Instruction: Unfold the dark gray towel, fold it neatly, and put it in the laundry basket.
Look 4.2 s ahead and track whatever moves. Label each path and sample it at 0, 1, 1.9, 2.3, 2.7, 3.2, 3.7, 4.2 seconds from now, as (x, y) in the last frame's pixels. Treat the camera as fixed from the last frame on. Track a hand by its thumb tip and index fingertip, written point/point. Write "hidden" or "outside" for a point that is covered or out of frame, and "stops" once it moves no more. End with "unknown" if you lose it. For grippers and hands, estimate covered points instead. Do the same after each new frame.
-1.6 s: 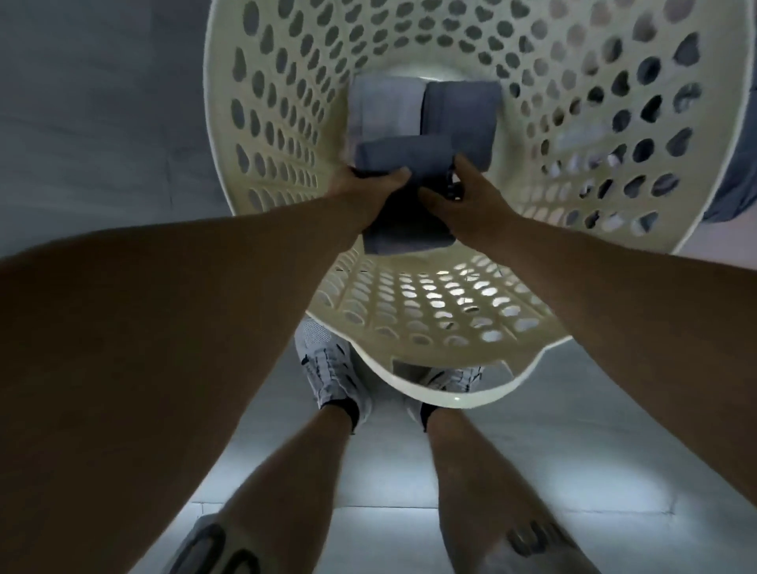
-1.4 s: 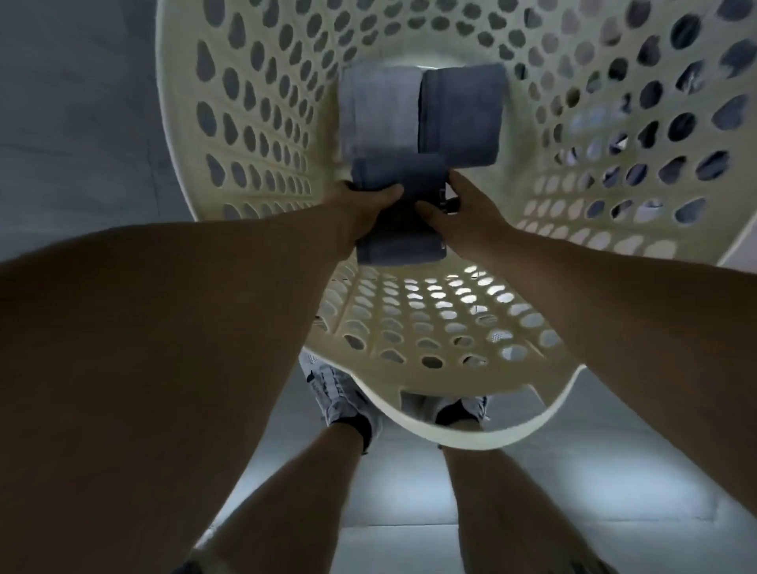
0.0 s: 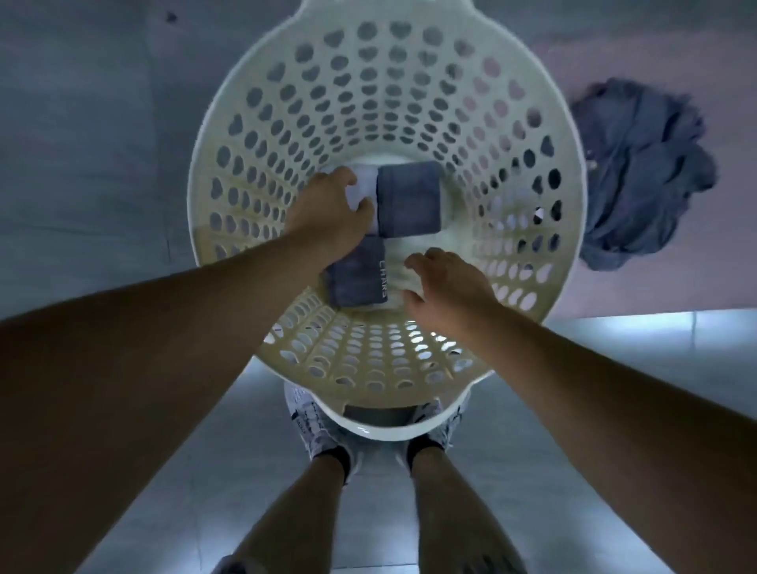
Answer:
dark gray towel with white logo: (645, 166) (645, 166) (668, 158) outside outside outside outside outside
left hand: (368, 197)/(353, 179) (706, 217)/(672, 223) (656, 163)/(654, 167) outside outside outside outside outside
right hand: (403, 287)/(410, 261) outside (678, 168)/(689, 164) outside outside outside outside outside

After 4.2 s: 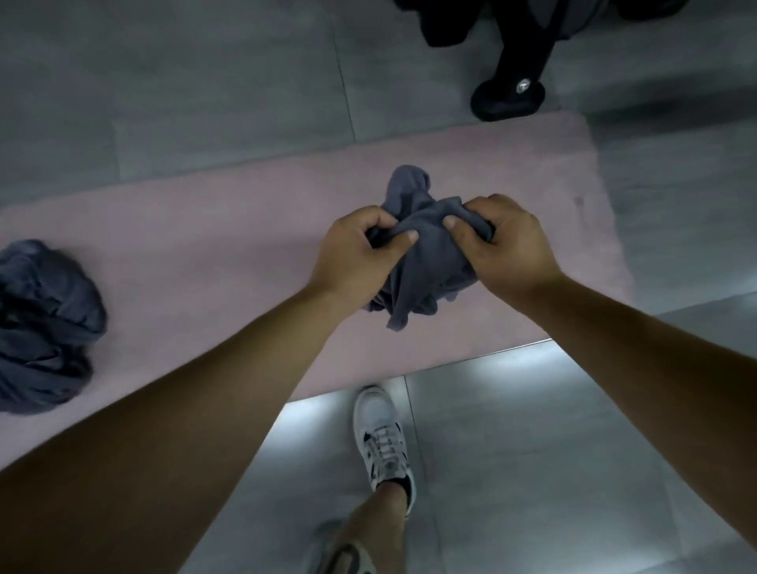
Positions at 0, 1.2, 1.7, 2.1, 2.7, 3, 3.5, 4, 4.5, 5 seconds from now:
dark gray towel with white logo: (423, 252) (443, 266) (466, 257) (455, 263) (442, 266) (459, 262) (457, 246) (422, 267) (346, 264) (269, 272)
left hand: (408, 234)/(399, 241) (449, 238)/(448, 241) (506, 209)/(497, 206) (476, 209)/(464, 207) (448, 211)/(442, 216) (442, 223)/(446, 225) (450, 246)/(455, 254) (400, 279)/(400, 288) (293, 314)/(299, 326) (205, 333)/(212, 355)
right hand: (453, 219)/(456, 235) (481, 227)/(484, 228) (493, 193)/(494, 194) (477, 188)/(460, 200) (445, 210)/(450, 217) (447, 202)/(450, 213) (477, 154)/(480, 165) (415, 178)/(419, 187) (297, 165)/(302, 169) (194, 192)/(202, 195)

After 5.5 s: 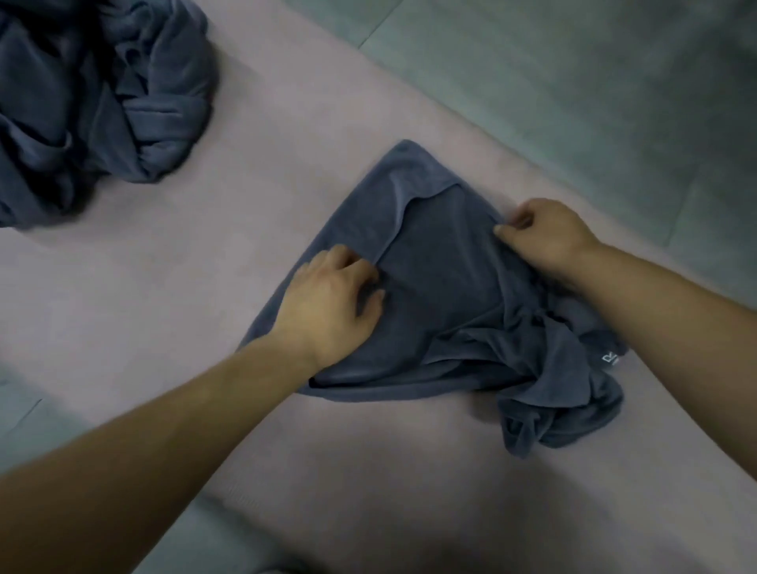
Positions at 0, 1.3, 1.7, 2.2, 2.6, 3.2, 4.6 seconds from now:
dark gray towel with white logo: (444, 302) (503, 335) (513, 336) (514, 334) (517, 332) (569, 364) (673, 432)
left hand: (378, 290)/(369, 286) (588, 274)/(578, 277) (612, 271)/(585, 269) (605, 259)/(576, 262) (593, 253)/(570, 259) (638, 318)/(641, 293) outside
right hand: (494, 230)/(508, 231) (587, 293)/(579, 312) (590, 307)/(605, 331) (619, 286)/(602, 298) (649, 319)/(651, 329) (705, 388)/(694, 396) outside

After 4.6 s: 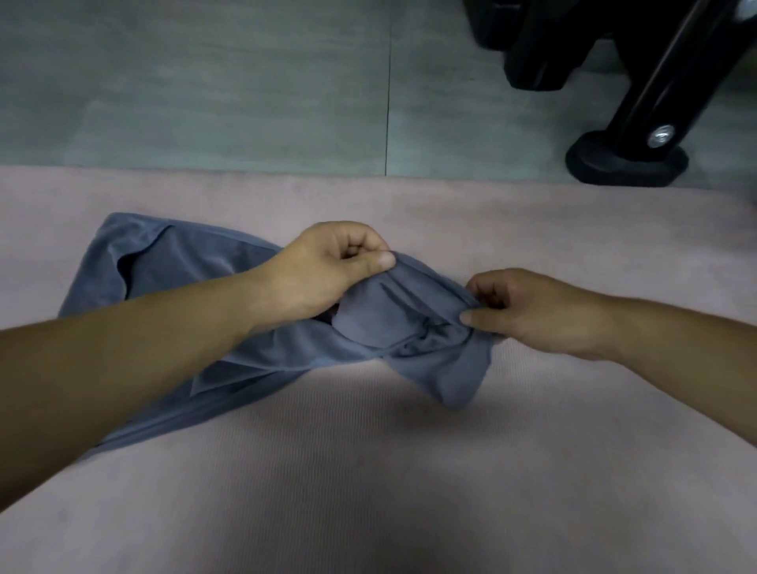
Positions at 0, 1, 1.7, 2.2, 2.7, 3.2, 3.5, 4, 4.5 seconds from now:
dark gray towel with white logo: (290, 334) (435, 354) (475, 335) (426, 312) (441, 321) (451, 322) (440, 332) (408, 340) (382, 342)
left hand: (390, 259)/(390, 269) (581, 300)/(572, 302) (584, 234)/(581, 234) (576, 310)/(548, 284) (569, 334)/(536, 299) (562, 354)/(536, 299) (560, 351)/(534, 300) (468, 466)/(447, 461) (369, 439)/(369, 438)
right hand: (459, 317)/(468, 325) (626, 311)/(611, 311) (684, 250)/(672, 260) (680, 298)/(669, 322) (731, 400)/(724, 411) (747, 433)/(743, 447) (726, 448)/(731, 471) (532, 513)/(532, 494) (518, 464)/(502, 468)

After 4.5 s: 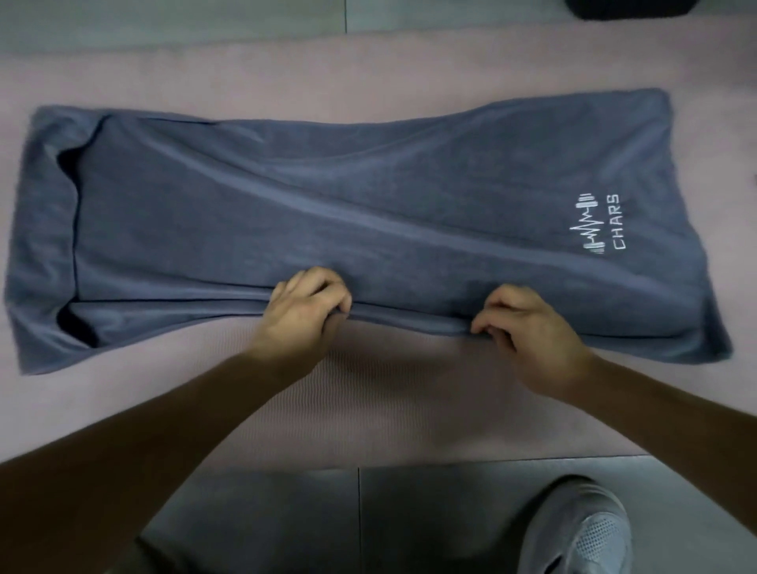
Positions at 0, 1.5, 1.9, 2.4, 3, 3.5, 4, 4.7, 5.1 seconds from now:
dark gray towel with white logo: (355, 225) (332, 222) (284, 217) (286, 240) (334, 266) (351, 251) (356, 235) (377, 224) (377, 221)
left hand: (343, 311)/(344, 312) (154, 357)/(171, 329) (141, 345)/(143, 333) (99, 382)/(114, 378) (171, 238)/(181, 243) (312, 133)/(315, 124) (303, 104)/(313, 111) (419, 138)/(387, 100) (421, 136)/(389, 100)
right hand: (495, 327)/(479, 331) (247, 361)/(247, 364) (230, 342)/(234, 318) (220, 366)/(224, 369) (284, 184)/(286, 184) (377, 138)/(396, 132) (391, 95)/(405, 101) (516, 109)/(532, 111) (522, 75)/(533, 82)

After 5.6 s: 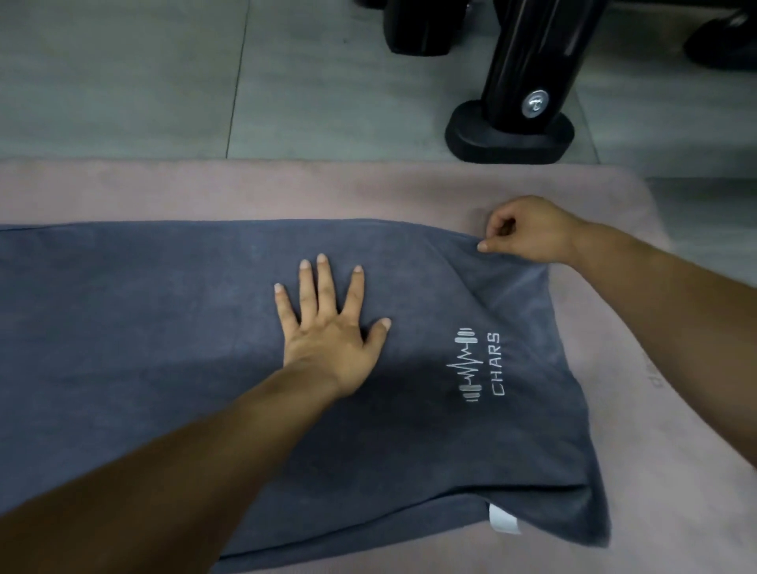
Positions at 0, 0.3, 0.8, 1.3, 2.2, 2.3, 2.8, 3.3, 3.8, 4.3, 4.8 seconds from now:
dark gray towel with white logo: (225, 367) (242, 357) (248, 342) (195, 394) (215, 399) (215, 399) (34, 452) outside outside (171, 415) (373, 376)
left hand: (386, 316)/(355, 263) (410, 305)/(363, 252) (420, 311)/(367, 253) (385, 545)/(374, 536) (234, 425)/(216, 419) (159, 400)/(140, 384) outside outside outside outside (574, 563)/(557, 563)
right hand: (478, 251)/(492, 249) (493, 213)/(504, 213) (531, 247)/(548, 230) (528, 537)/(528, 510) (358, 486)/(358, 463) (291, 460)/(290, 427) outside outside outside (138, 126)/(163, 144) (571, 227)/(531, 223)

